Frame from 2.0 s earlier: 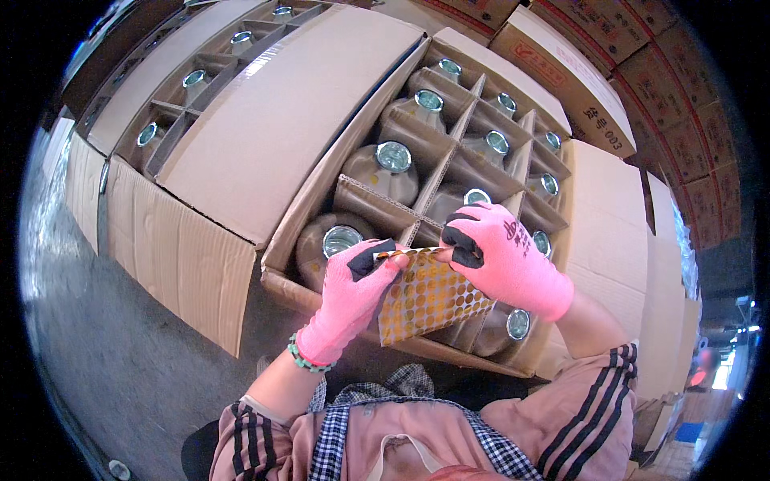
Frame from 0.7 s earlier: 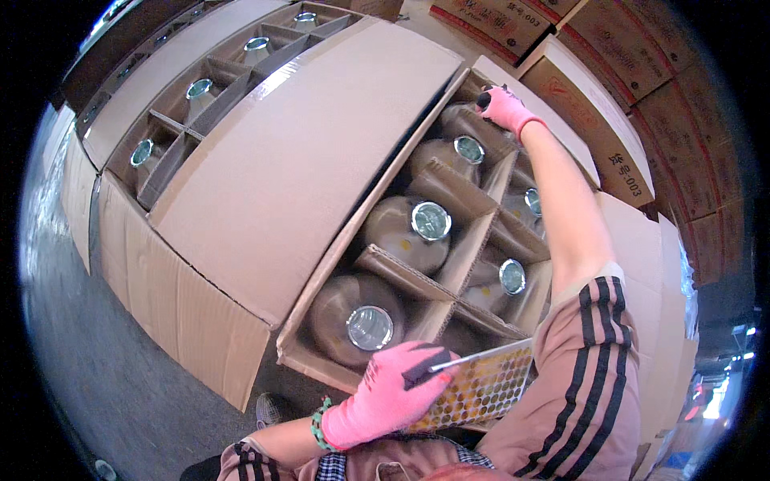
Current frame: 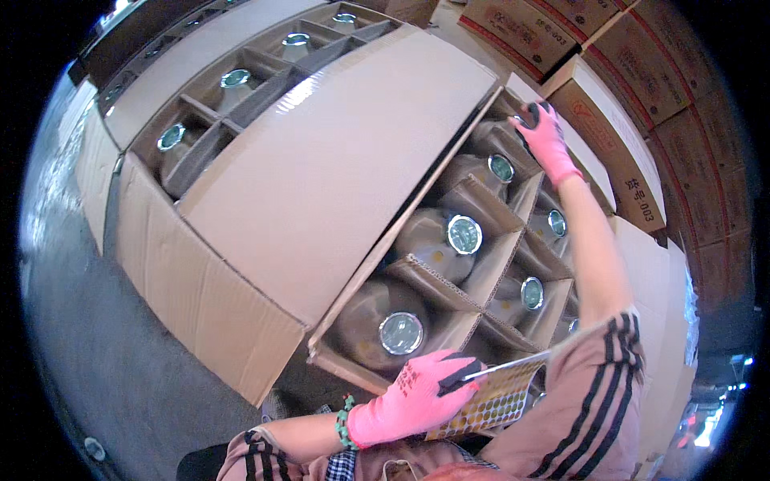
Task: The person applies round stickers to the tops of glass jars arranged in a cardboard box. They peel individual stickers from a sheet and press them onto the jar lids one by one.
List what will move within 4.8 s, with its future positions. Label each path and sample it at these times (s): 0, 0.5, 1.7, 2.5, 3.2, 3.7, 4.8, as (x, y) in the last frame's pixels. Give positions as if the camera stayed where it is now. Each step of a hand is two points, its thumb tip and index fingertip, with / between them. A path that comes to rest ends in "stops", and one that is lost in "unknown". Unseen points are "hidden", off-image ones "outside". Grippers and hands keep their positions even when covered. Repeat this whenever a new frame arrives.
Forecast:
sheet of round gold stickers: (491, 397) (466, 376) (376, 460) (377, 402) (264, 393) (209, 355) (131, 219)
cardboard box flap: (337, 168) (337, 168) (488, 213) (482, 227) (471, 213) (491, 224) (463, 193)
left hand: (473, 385)/(478, 365) (443, 335)/(442, 322) (386, 426)/(399, 419) (352, 370)/(363, 368) (239, 343)/(252, 318) (174, 299)/(190, 287) (115, 178)/(124, 180)
right hand: (512, 121)/(527, 108) (617, 327)/(657, 291) (464, 368)/(485, 314) (408, 361)/(447, 309) (386, 348)/(417, 303) (396, 339)/(426, 305) (313, 332)/(324, 314)

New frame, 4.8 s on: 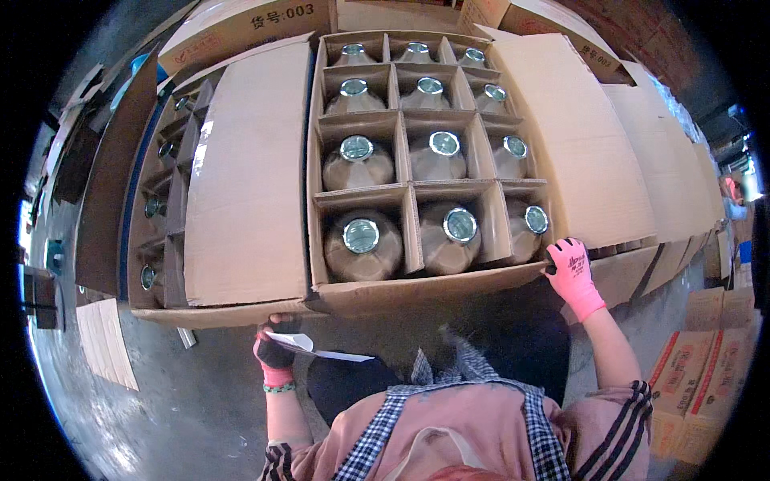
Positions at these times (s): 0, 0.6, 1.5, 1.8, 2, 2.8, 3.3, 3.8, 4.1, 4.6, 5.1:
sheet of round gold stickers: (318, 350) (303, 355) (495, 292) (485, 303) (476, 308) (499, 328) (506, 334) (494, 299) (488, 294) (491, 295) (515, 347)
left hand: (256, 338)/(271, 330) (257, 345)/(262, 335) (457, 286)/(459, 275) (451, 284)/(449, 275) (467, 291)/(465, 283) (481, 303)/(480, 301) (491, 311)/(489, 309) (483, 287)/(488, 283) (480, 288)/(480, 281) (475, 280)/(478, 279) (508, 320)/(503, 321)
right hand: (546, 270)/(550, 254) (532, 271)/(530, 262) (534, 289)/(550, 268) (540, 279)/(553, 261) (495, 293)/(494, 269) (544, 265)/(547, 257) (533, 236)/(530, 226) (513, 300)/(517, 276) (504, 291)/(504, 272) (514, 287)/(512, 280) (461, 251)/(455, 240)

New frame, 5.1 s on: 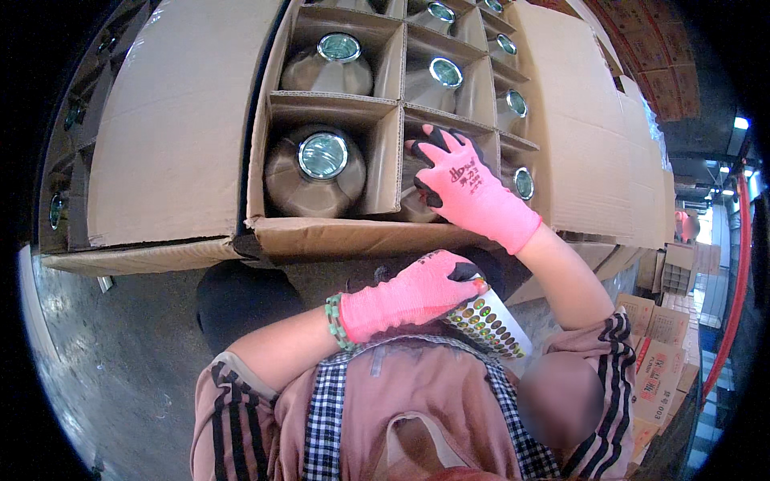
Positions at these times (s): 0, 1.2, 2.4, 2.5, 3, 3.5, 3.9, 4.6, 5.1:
sheet of round gold stickers: (487, 322) (481, 257) (490, 251) (482, 239) (475, 252) (469, 257) (471, 259) (485, 237) (486, 237)
left hand: (486, 292)/(474, 290) (471, 242)/(472, 233) (452, 228)/(452, 218) (454, 222)/(457, 213) (457, 228)/(453, 218) (456, 227)/(456, 208) (451, 221)/(457, 209) (452, 210)/(453, 202) (451, 207)/(453, 203)
right hand: (435, 199)/(432, 184) (495, 249)/(499, 234) (414, 151)/(428, 105) (475, 190)/(486, 163) (480, 228)/(480, 202) (475, 223)/(475, 204) (470, 222)/(470, 203) (506, 120)/(500, 104) (514, 104)/(516, 83)

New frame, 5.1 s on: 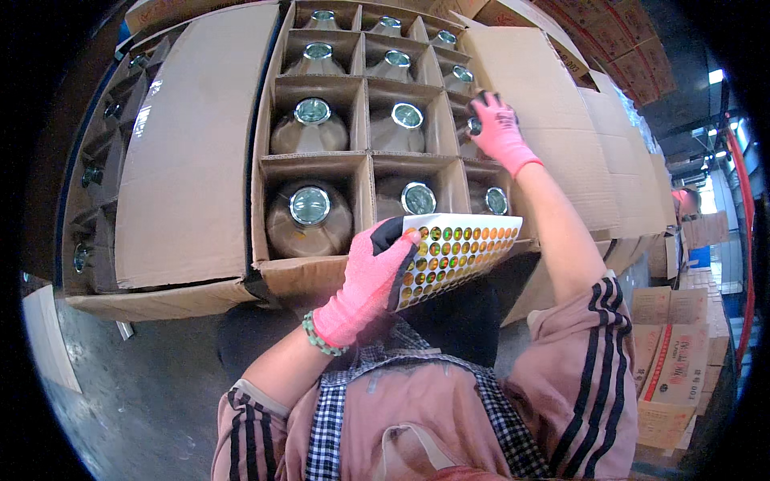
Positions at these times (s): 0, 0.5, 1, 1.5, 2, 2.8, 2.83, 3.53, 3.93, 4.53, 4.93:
sheet of round gold stickers: (455, 255) (443, 249) (454, 255) (454, 258) (443, 254) (437, 256) (437, 255) (432, 246) (430, 264) (424, 274) (422, 240)
left hand: (417, 234)/(422, 231) (407, 229)/(404, 213) (402, 241)/(396, 230) (393, 247)/(386, 237) (381, 234)/(379, 222) (369, 217)/(370, 216) (368, 217)/(370, 216) (369, 213)/(371, 209) (383, 222)/(386, 218) (394, 229)/(395, 227) (371, 206)/(374, 202)
right hand: (475, 129)/(473, 109) (497, 241)/(497, 225) (501, 262)/(502, 224) (500, 259)/(512, 221) (496, 244)/(501, 227) (496, 240)/(497, 219) (495, 239)/(498, 217) (504, 224)/(507, 215) (496, 179)/(501, 167) (390, 130)/(382, 112) (478, 196)/(482, 176)

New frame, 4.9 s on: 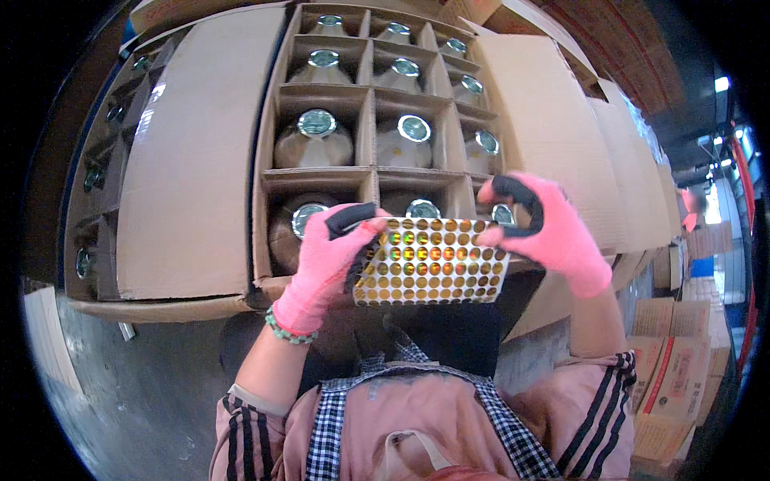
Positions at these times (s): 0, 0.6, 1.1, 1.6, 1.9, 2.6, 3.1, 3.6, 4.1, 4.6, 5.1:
sheet of round gold stickers: (431, 261) (436, 262) (432, 254) (432, 286) (430, 288) (454, 264) (482, 301) (450, 288) (380, 262) (384, 258) (394, 261)
left hand: (381, 223)/(383, 218) (379, 223)/(382, 218) (381, 219)/(383, 213) (413, 244)/(413, 240) (417, 244)/(417, 242) (400, 258)/(392, 230) (399, 289)/(392, 269) (359, 268)/(354, 257) (314, 252)/(308, 240) (318, 255)/(311, 243) (324, 256)/(318, 245)
right hand: (491, 220)/(496, 198) (503, 239)/(508, 225) (507, 231)/(509, 214) (321, 148)/(315, 136) (317, 140)/(307, 122) (510, 242)/(520, 226) (516, 263)/(524, 245) (495, 247)/(498, 237) (460, 95)/(464, 86) (460, 76)/(457, 66) (418, 218)/(418, 203)

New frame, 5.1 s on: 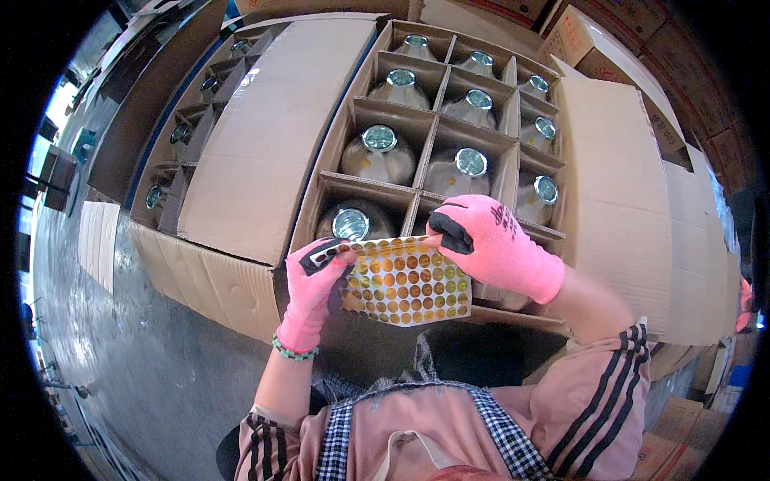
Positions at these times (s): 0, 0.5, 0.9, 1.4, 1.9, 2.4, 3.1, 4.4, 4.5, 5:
sheet of round gold stickers: (407, 280) (405, 282) (413, 275) (406, 278) (399, 281) (401, 278) (408, 273) (399, 276) (399, 278) (390, 279)
left hand: (349, 258)/(348, 248) (349, 255)/(349, 246) (353, 253)/(352, 246) (352, 253)/(351, 246) (355, 254)/(353, 242) (353, 251)/(353, 242) (362, 248)/(360, 240) (358, 251)/(356, 240) (355, 250)/(355, 239) (352, 247)/(352, 237)
right hand: (436, 247)/(441, 232) (440, 256)/(435, 236) (478, 112)/(483, 91) (473, 108)/(463, 94) (413, 246)/(423, 226) (428, 251)/(416, 227) (416, 86)/(420, 78) (413, 239)/(416, 226) (415, 240)/(408, 226) (428, 262)/(406, 244)

